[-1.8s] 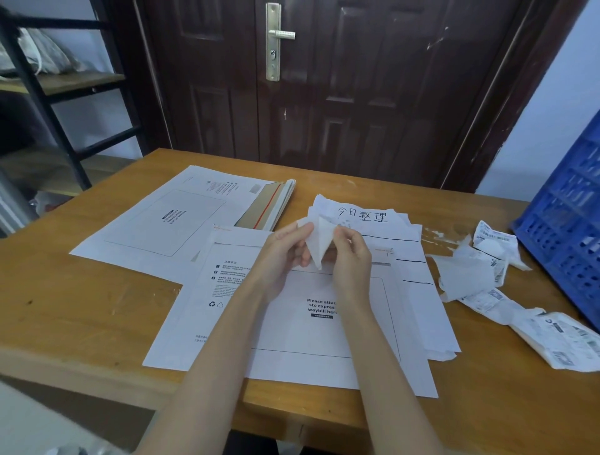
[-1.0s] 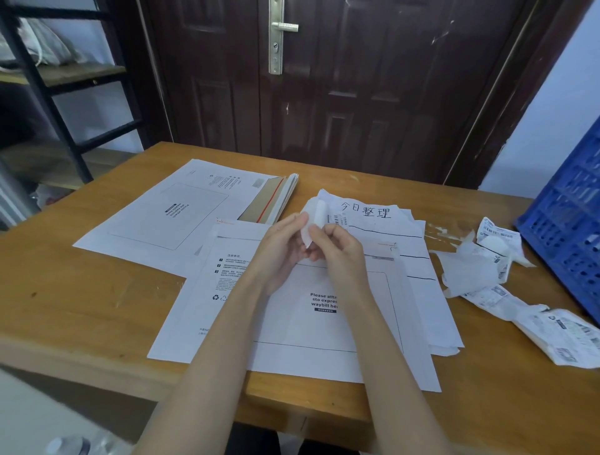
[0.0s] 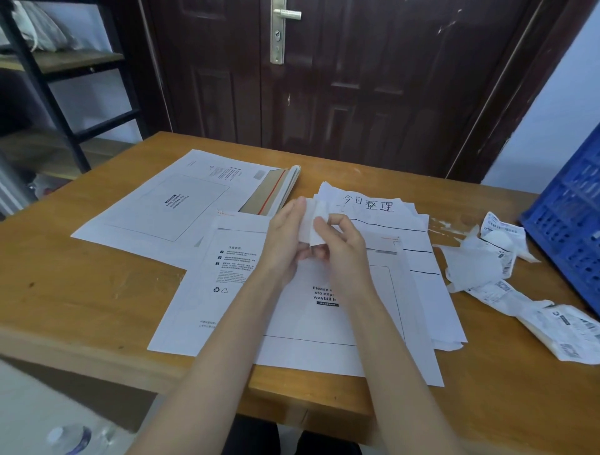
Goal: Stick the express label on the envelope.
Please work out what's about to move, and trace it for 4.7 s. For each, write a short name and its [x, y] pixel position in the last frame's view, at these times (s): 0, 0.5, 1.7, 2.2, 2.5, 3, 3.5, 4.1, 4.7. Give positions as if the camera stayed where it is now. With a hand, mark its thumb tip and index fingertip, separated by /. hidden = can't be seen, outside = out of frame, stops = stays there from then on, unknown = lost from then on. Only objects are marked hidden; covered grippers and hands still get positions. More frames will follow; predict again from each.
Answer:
white express label with barcode: [317, 221] [328, 232] [337, 234] [336, 236] [339, 238] [341, 236] [346, 236] [349, 236] [354, 236]
translucent label backing paper: [308, 221] [320, 231] [305, 229] [297, 228] [295, 226] [293, 226] [289, 224] stops
left hand: [306, 198]/[317, 215] [327, 205]/[338, 223] [305, 198]/[319, 211] [290, 200]/[288, 214] [286, 200]/[284, 211] [281, 201]/[280, 212] [270, 201]/[269, 211] [260, 201]/[257, 216] [256, 200]/[251, 218]
right hand: [315, 221]/[317, 226] [341, 209]/[326, 234] [361, 209]/[357, 233] [363, 212]/[360, 235] [367, 213]/[363, 236] [370, 216]/[365, 237] [378, 221]/[371, 237] [384, 224]/[379, 240] [386, 226]/[382, 232]

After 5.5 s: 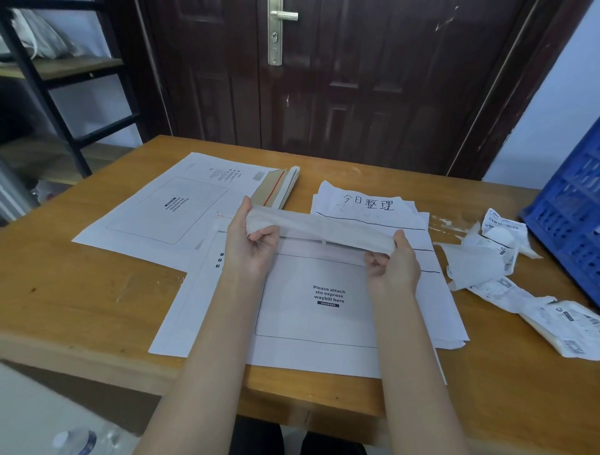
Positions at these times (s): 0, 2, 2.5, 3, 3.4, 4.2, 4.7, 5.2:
white express label with barcode: [360, 236] hidden [406, 224] [311, 268] [323, 279] [329, 282] [329, 272] [331, 273]
translucent label backing paper: [285, 224] hidden [551, 294] stops

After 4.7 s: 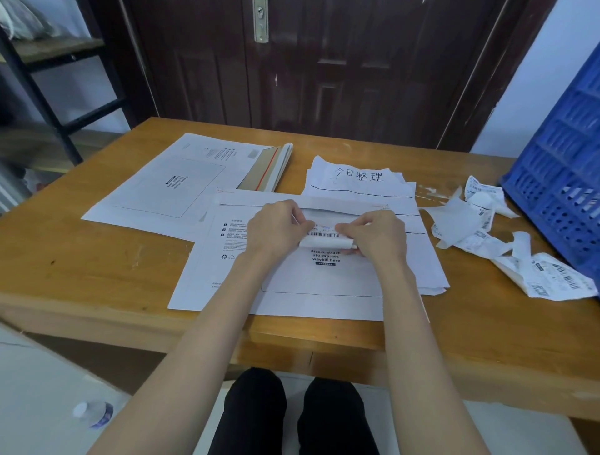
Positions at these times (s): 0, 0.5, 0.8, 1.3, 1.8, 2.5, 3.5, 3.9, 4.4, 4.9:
white express label with barcode: [325, 236] [326, 238] [327, 238] [327, 239] [328, 239] [327, 246] [326, 256] [328, 261] [331, 267] [333, 272]
left hand: [312, 219]/[302, 223] [309, 224]/[301, 227] [311, 225]/[300, 227] [313, 226]/[293, 225] [298, 226]/[292, 223] [307, 247]/[304, 226] [315, 271]/[310, 240] [316, 259]/[307, 241] [326, 292]/[313, 238] [319, 293]/[304, 227]
right hand: [335, 224]/[344, 232] [334, 226]/[344, 234] [334, 227]/[344, 232] [335, 227]/[355, 234] [351, 234]/[354, 238] [330, 238]/[347, 238] [325, 260]/[344, 244] [327, 267]/[344, 247] [322, 290]/[337, 253] [348, 293]/[348, 248]

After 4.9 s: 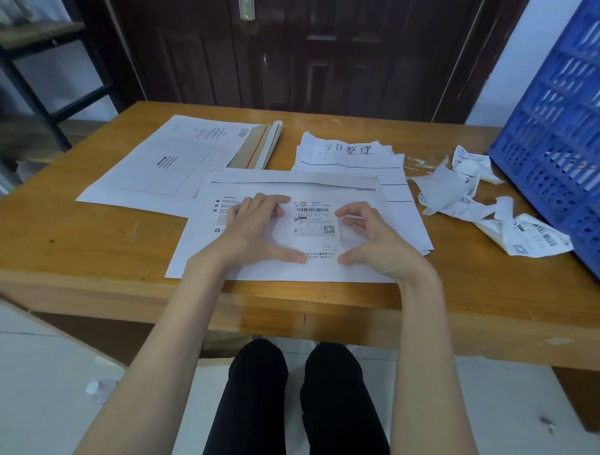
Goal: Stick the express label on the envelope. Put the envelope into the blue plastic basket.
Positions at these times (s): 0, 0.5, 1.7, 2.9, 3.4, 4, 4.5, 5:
white express label with barcode: [316, 231] [313, 222] [313, 222] [291, 136] [254, 77] hidden hidden hidden
sealed white and orange express envelope: [292, 225] [294, 225] [300, 223] [301, 151] [274, 131] [290, 82] [274, 185] [292, 191]
left hand: [308, 257]/[293, 199] [221, 200]/[189, 187] [410, 184]/[377, 182] outside outside outside [169, 144]/[163, 115] [230, 155]/[213, 156]
right hand: [337, 259]/[336, 216] [370, 213]/[387, 205] [425, 209]/[423, 192] unknown

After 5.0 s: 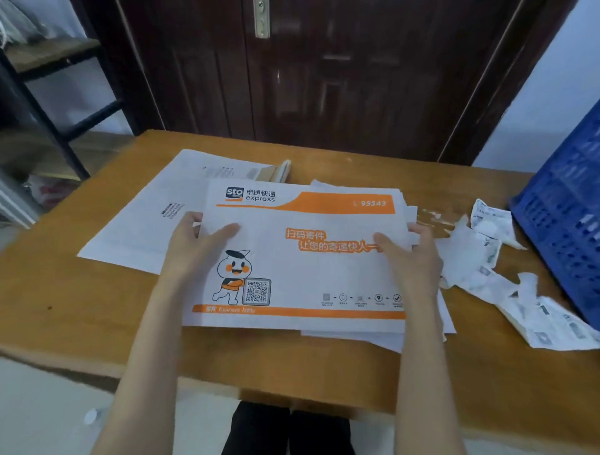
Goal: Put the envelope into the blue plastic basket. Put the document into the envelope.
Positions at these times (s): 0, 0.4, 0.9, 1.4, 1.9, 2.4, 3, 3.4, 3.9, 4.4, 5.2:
sealed white and orange express envelope: [300, 257] [334, 166] outside outside outside outside outside outside outside outside outside
left hand: [236, 222]/[219, 219] [259, 154]/[238, 154] outside/[348, 5] outside outside outside outside outside outside outside unknown
right hand: [379, 230]/[404, 224] [439, 158]/[466, 168] outside unknown

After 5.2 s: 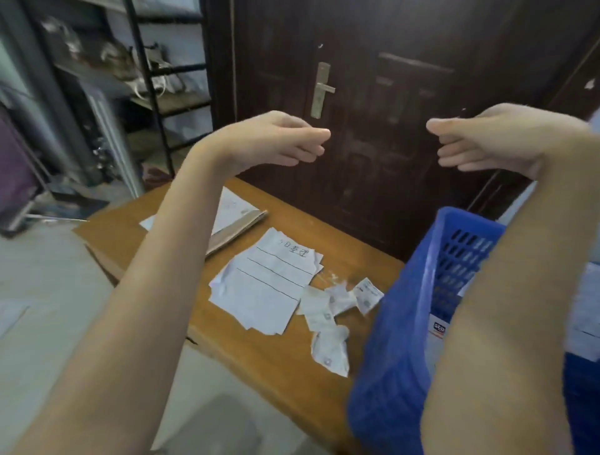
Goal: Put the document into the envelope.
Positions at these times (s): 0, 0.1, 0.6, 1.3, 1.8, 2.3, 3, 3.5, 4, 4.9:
white express envelope with open brown flap: [225, 216] [225, 216] [225, 216] [225, 216] [225, 216] [209, 234] [210, 231] [214, 222] [234, 223] [239, 272]
left hand: [330, 133]/[326, 143] [272, 125]/[274, 136] [184, 164]/[187, 171] [186, 196]/[178, 199] [176, 200]/[172, 197] [179, 209]/[171, 200] [181, 211]/[173, 205] [183, 196]/[172, 201] [197, 191]/[188, 192] [220, 235]/[213, 236]
right hand: [422, 123]/[429, 143] [358, 107]/[372, 124] [232, 148]/[249, 158] [236, 212]/[233, 218] [231, 229]/[233, 235] [226, 235]/[230, 230] [228, 227]/[229, 222] [233, 215]/[233, 209] [256, 221]/[259, 216] [267, 264]/[277, 261]

